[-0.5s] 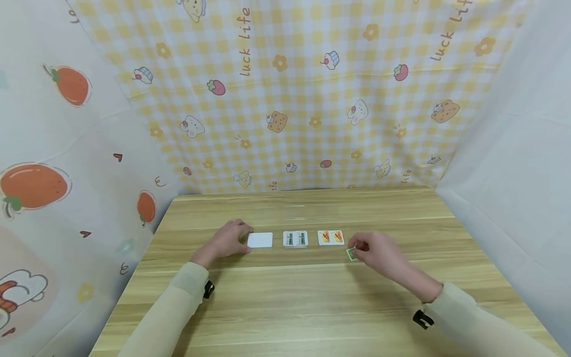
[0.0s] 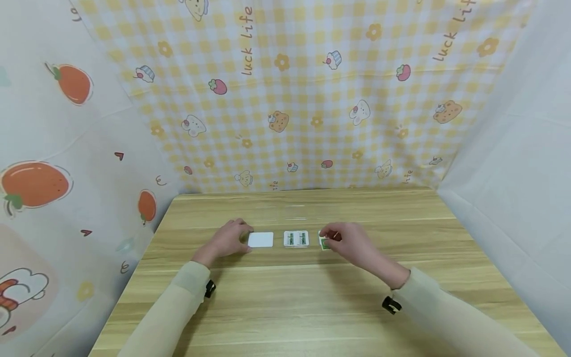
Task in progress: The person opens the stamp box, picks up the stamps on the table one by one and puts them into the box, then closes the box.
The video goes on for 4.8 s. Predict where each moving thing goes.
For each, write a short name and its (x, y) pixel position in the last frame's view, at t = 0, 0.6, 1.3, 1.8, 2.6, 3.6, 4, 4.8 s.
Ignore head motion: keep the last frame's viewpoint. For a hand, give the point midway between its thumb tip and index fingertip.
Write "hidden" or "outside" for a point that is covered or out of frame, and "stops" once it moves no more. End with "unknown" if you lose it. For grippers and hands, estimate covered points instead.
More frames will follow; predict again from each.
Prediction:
green stamp: (324, 243) (298, 236) (268, 229) (265, 236) stops
right hand: (319, 242) (292, 234) (263, 229) (263, 234) (264, 234) (266, 228) (275, 231) (328, 236)

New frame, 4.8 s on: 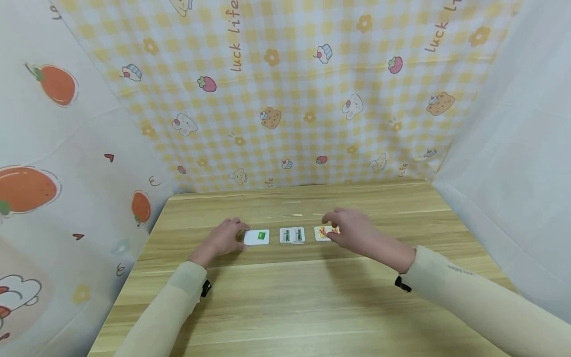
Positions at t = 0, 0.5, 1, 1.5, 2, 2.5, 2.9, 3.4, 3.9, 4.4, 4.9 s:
green stamp: (412, 272) (412, 272) (412, 272) (412, 272) (412, 271) (412, 270) (411, 275) (395, 269) (376, 261) (347, 255) (317, 252)
right hand: (322, 233) (362, 240) (394, 250) (411, 267) (410, 276) (410, 278) (408, 274) (393, 267) (373, 259) (343, 255) (314, 251)

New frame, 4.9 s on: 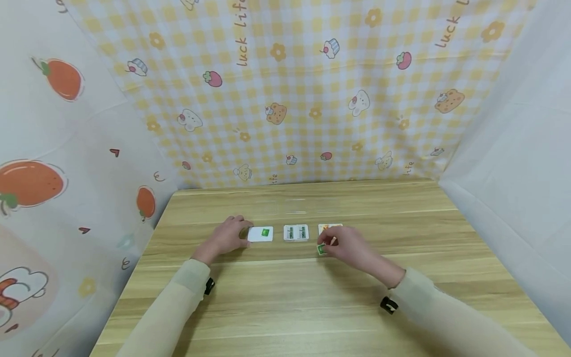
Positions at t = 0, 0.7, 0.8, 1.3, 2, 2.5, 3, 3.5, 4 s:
green stamp: (321, 250) (277, 232) (272, 230) (256, 231) stops
right hand: (318, 249) (274, 231) (269, 229) (252, 229) (250, 227) (249, 224) (249, 222) (249, 215) (257, 202)

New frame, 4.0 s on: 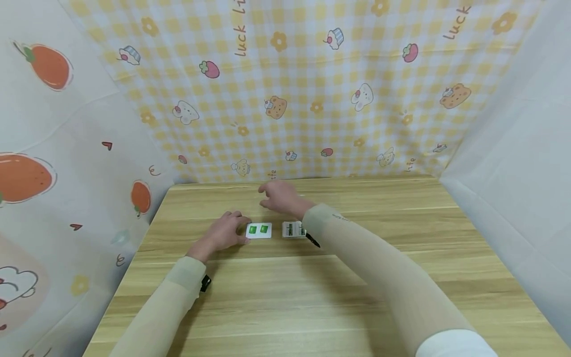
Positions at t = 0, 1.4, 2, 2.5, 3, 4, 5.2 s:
clear plastic box lid: hidden (262, 203) (261, 203) (256, 213) (259, 226) stops
left hand: (247, 233) (246, 232) (243, 231) (239, 217) (249, 229) stops
right hand: (255, 199) (267, 207) (267, 209) (259, 218) (260, 229) (262, 234) (262, 234)

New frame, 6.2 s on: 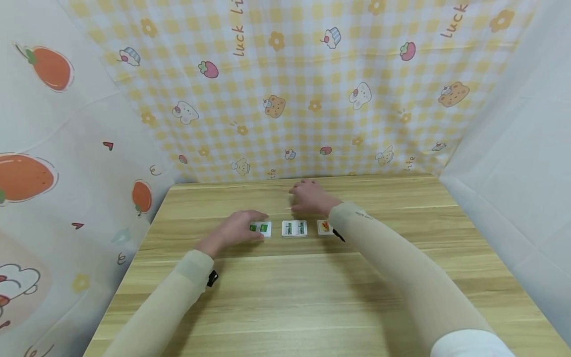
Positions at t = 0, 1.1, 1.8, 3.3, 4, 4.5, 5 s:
clear plastic box lid: (293, 201) (294, 200) (294, 201) (294, 224) (294, 227) stops
left hand: (262, 228) (282, 230) (282, 230) (285, 227) (284, 231) (276, 226) (262, 231)
right hand: (287, 201) (294, 204) (294, 206) (293, 228) (295, 232) stops

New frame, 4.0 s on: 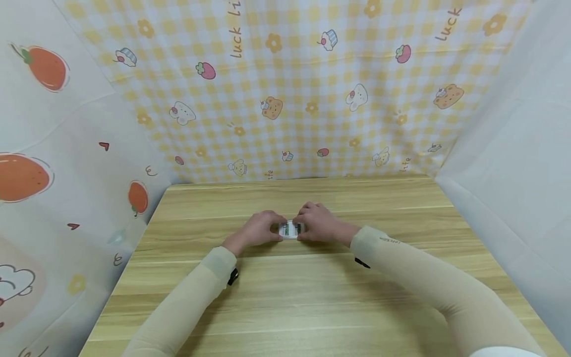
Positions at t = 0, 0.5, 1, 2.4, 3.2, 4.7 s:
left hand: (282, 232) (273, 227) (259, 231) (259, 227) (303, 225) (315, 229)
right hand: (292, 233) (291, 233) (291, 233) (291, 233) (317, 207) (322, 204)

